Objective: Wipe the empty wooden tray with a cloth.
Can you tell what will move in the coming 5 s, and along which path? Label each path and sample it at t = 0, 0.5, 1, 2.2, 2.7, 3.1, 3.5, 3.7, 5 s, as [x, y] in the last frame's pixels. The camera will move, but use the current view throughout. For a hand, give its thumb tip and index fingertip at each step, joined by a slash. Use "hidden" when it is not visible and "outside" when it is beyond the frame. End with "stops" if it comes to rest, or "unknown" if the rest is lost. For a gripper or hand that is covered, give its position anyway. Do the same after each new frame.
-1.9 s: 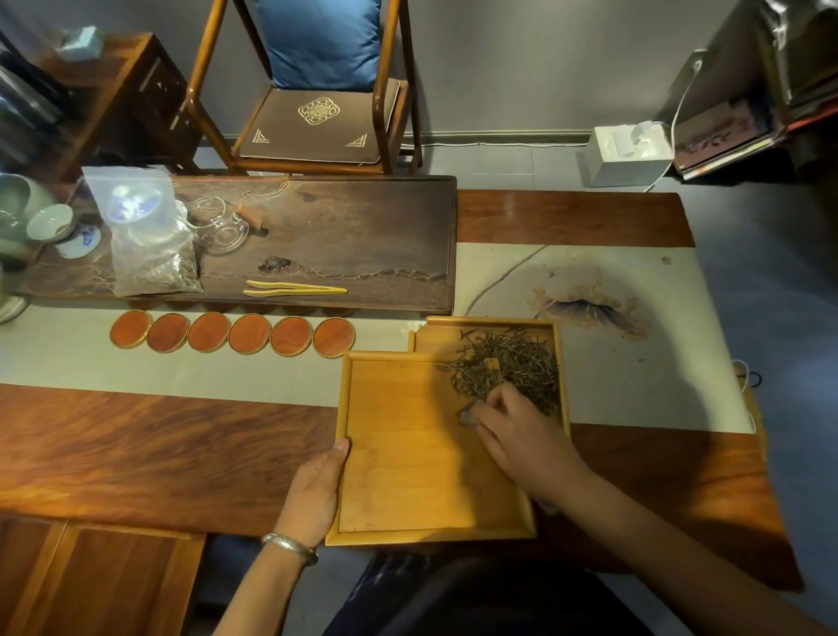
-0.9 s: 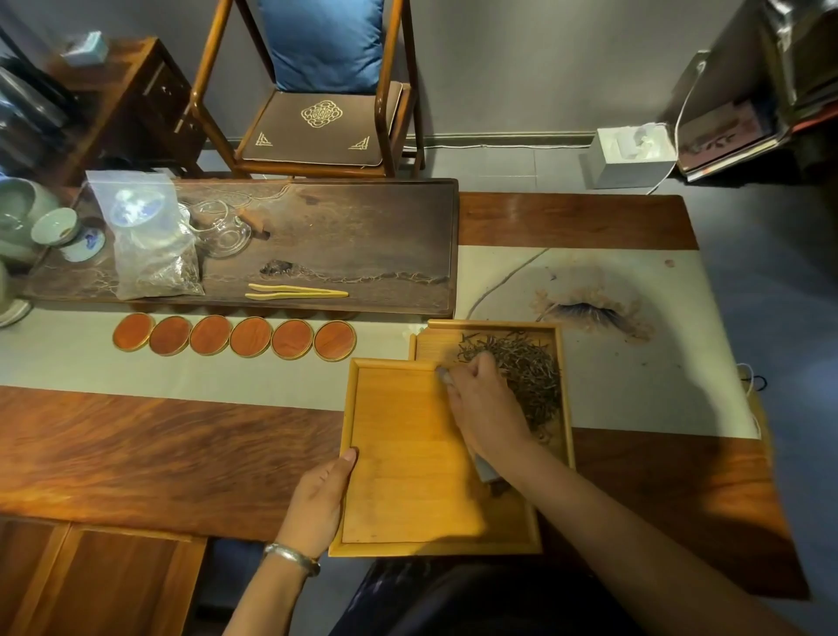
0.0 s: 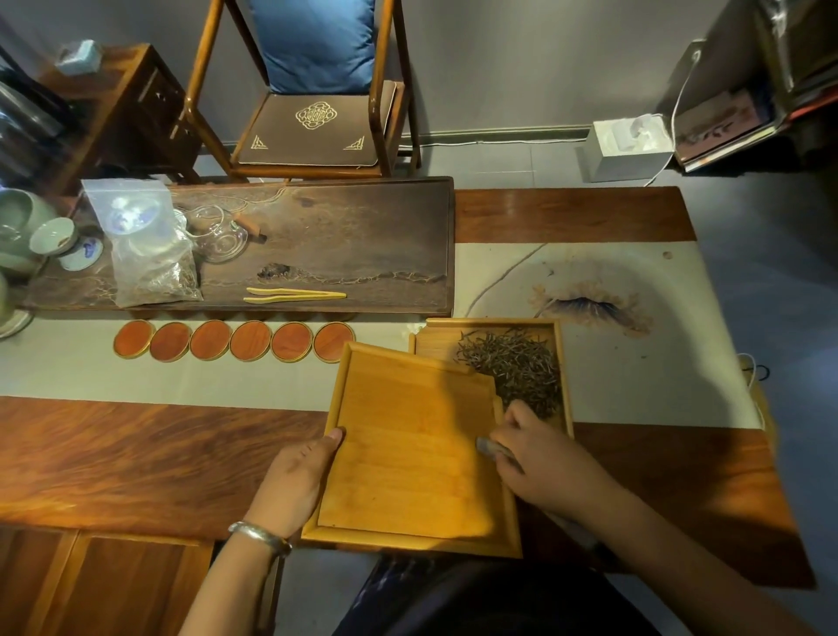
square wooden tray: [414, 449] [430, 453] [427, 460] [436, 459] [444, 450] [413, 449] [406, 434] [405, 432] [382, 404]
folded grey-blue cloth: [492, 450] [553, 452] [538, 478] [549, 417] [538, 420] [450, 302] [383, 293] [382, 288] [402, 289]
left hand: [336, 426]/[341, 464] [345, 436]/[357, 475] [351, 431]/[350, 473] [353, 457]/[357, 498] [356, 444]/[365, 488] [313, 438]/[337, 470] [302, 419]/[325, 445] [298, 418]/[320, 447] [254, 406]/[279, 432]
right hand: [490, 449]/[497, 454] [499, 388]/[501, 392] [498, 417]/[503, 422] [529, 360]/[528, 356] [497, 379]/[490, 371] [414, 277]/[414, 272] [373, 291]/[371, 286] [383, 278]/[377, 274] [407, 379]/[406, 370]

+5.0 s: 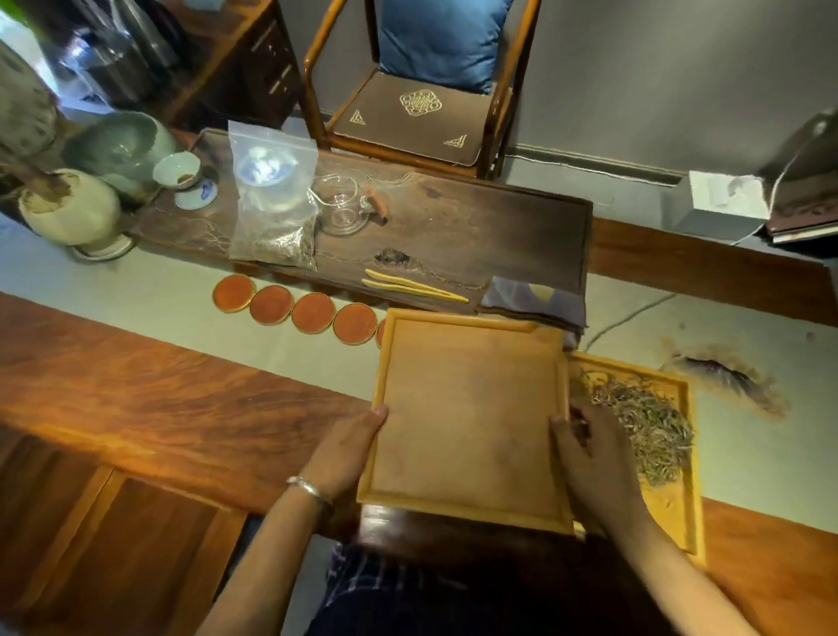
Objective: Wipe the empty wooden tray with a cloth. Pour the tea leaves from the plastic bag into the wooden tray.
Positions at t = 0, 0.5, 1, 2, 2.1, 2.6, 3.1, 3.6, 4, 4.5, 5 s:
square wooden tray: [471, 420] [391, 450] [392, 447] [400, 424] stops
clear plastic zip bag: [274, 195] [274, 195] [274, 195] [278, 189] [281, 194] [252, 231] [281, 336] [319, 367] [315, 364] [313, 358] [317, 364]
dark loose tea leaves: [276, 245] [276, 245] [276, 245] [282, 238] [282, 244] [247, 280] [269, 376] [310, 394] [304, 397] [299, 395] [312, 393]
left hand: [383, 403]/[400, 435] [300, 418]/[276, 441] [304, 423]/[284, 433] [257, 212]/[243, 194] [256, 208]/[246, 193] [241, 232]/[239, 224] [281, 336]/[281, 338] [322, 341]/[312, 300] [340, 322]/[329, 346] [330, 330]/[324, 350] [284, 318]/[273, 335]
right hand: [555, 413]/[552, 402] [443, 457]/[441, 460] [446, 451]/[448, 448] [295, 222]/[316, 230] [301, 219]/[314, 230] [264, 249]/[281, 271] [321, 297]/[325, 299] [348, 362]/[337, 364] [315, 337]/[319, 343] [326, 330]/[318, 346] [393, 332]/[386, 351]

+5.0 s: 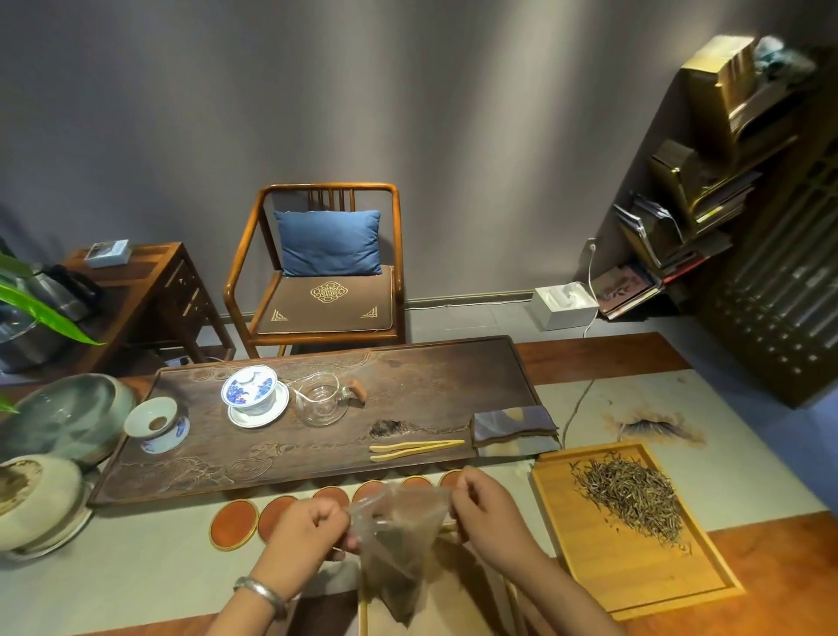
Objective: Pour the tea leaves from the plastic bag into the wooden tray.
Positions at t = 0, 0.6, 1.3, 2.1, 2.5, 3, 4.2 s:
clear plastic zip bag: [399, 548] [399, 534] [415, 507] [421, 567] [423, 608] outside outside
dark loose tea leaves: [398, 584] [402, 568] [408, 575] outside outside outside outside
left hand: [343, 518]/[345, 539] [371, 501]/[361, 534] [355, 547]/[340, 546] outside/[401, 603] outside outside [381, 628]/outside
right hand: [452, 489]/[455, 508] [425, 580]/[445, 520] [412, 555]/[413, 524] [440, 602]/[440, 561] outside/[447, 609] outside [498, 628]/[483, 633]

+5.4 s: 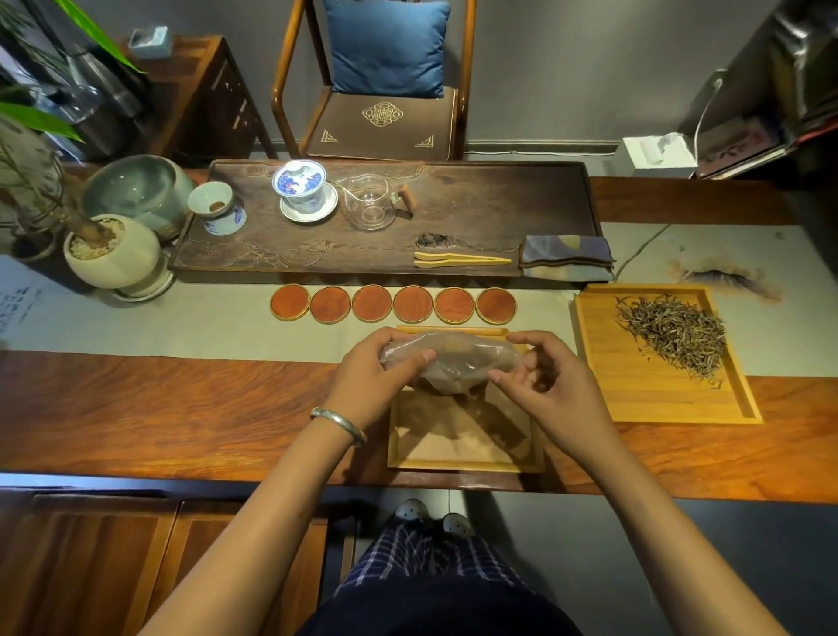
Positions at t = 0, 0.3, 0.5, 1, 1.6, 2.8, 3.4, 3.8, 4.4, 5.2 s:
clear plastic zip bag: [453, 361] [451, 358] [451, 358] [459, 356] [471, 350] [478, 330] [491, 346] [449, 421] [323, 389] [290, 376]
dark loose tea leaves: [454, 370] [453, 369] [454, 369] [457, 373] [453, 402] [454, 385] stops
left hand: [429, 354]/[419, 346] [429, 347]/[419, 343] [429, 345]/[419, 342] [444, 343]/[427, 346] [453, 363]/[438, 337] [440, 326]/[421, 323] [396, 315]/[419, 322] [411, 341]/[441, 385] [280, 348]/[282, 344] [259, 332]/[244, 334]
right hand: [493, 376]/[506, 339] [515, 351]/[511, 345] [510, 344]/[509, 331] [490, 348]/[489, 347] [516, 332]/[514, 330] [529, 309]/[530, 317] [550, 333]/[557, 341] [495, 490]/[496, 480] [355, 385]/[359, 389] [311, 368]/[329, 376]

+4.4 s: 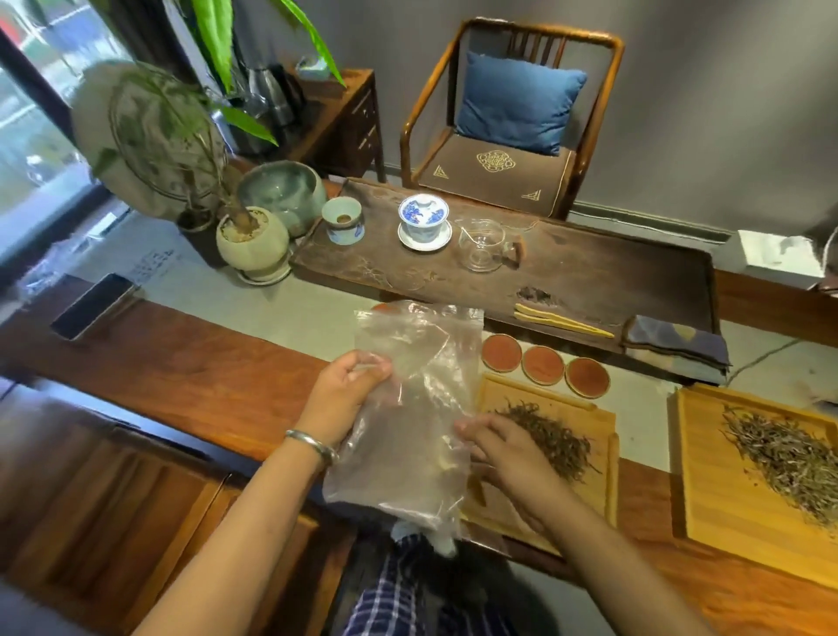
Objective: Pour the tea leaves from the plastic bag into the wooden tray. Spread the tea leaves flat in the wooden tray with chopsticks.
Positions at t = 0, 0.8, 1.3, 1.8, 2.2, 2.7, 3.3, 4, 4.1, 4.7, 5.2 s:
clear plastic zip bag: [412, 417] [366, 388] [365, 386] [358, 383] stops
bamboo chopsticks (tea tongs): [563, 321] [563, 321] [555, 321] [555, 314] [577, 426] [563, 471] [538, 478] [529, 483] [529, 474] [514, 484] [497, 482]
left hand: [390, 369]/[390, 365] [352, 341]/[339, 339] [373, 330]/[371, 312] [415, 343]/[419, 329] [451, 410]/[454, 397] [468, 458]/[469, 444] [463, 464]/[465, 449] stops
right hand: [452, 426]/[450, 429] [393, 389]/[407, 402] [543, 325]/[548, 298] [554, 316]/[557, 308] [567, 420]/[577, 399] [554, 482]/[568, 475] [525, 487]/[535, 479] [520, 494]/[532, 486] [523, 481]/[535, 473] [506, 492]/[517, 486] [492, 487]/[502, 485]

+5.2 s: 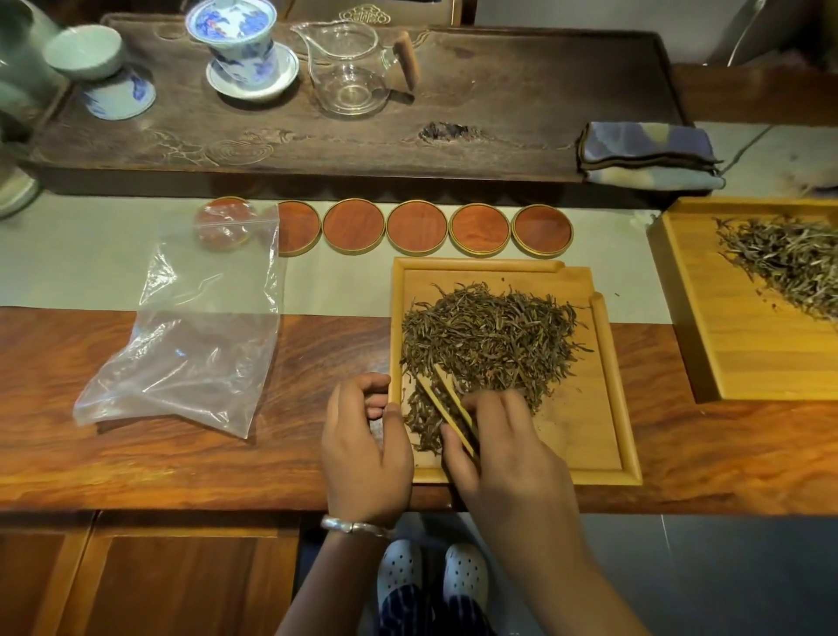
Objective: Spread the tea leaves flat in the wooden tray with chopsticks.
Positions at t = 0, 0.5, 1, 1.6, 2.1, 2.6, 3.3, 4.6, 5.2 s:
bamboo chopsticks (tea tongs): [450, 410] [457, 430] [546, 413] [519, 392] [497, 354] [474, 351] [439, 359] [563, 468] [612, 436]
right hand: [443, 423]/[459, 412] [449, 453]/[466, 433] [541, 434]/[557, 419] [512, 405]/[527, 391] [488, 361]/[506, 344] [466, 358]/[484, 344] [433, 362]/[450, 347] [552, 499]/[563, 475] [602, 455]/[619, 445]

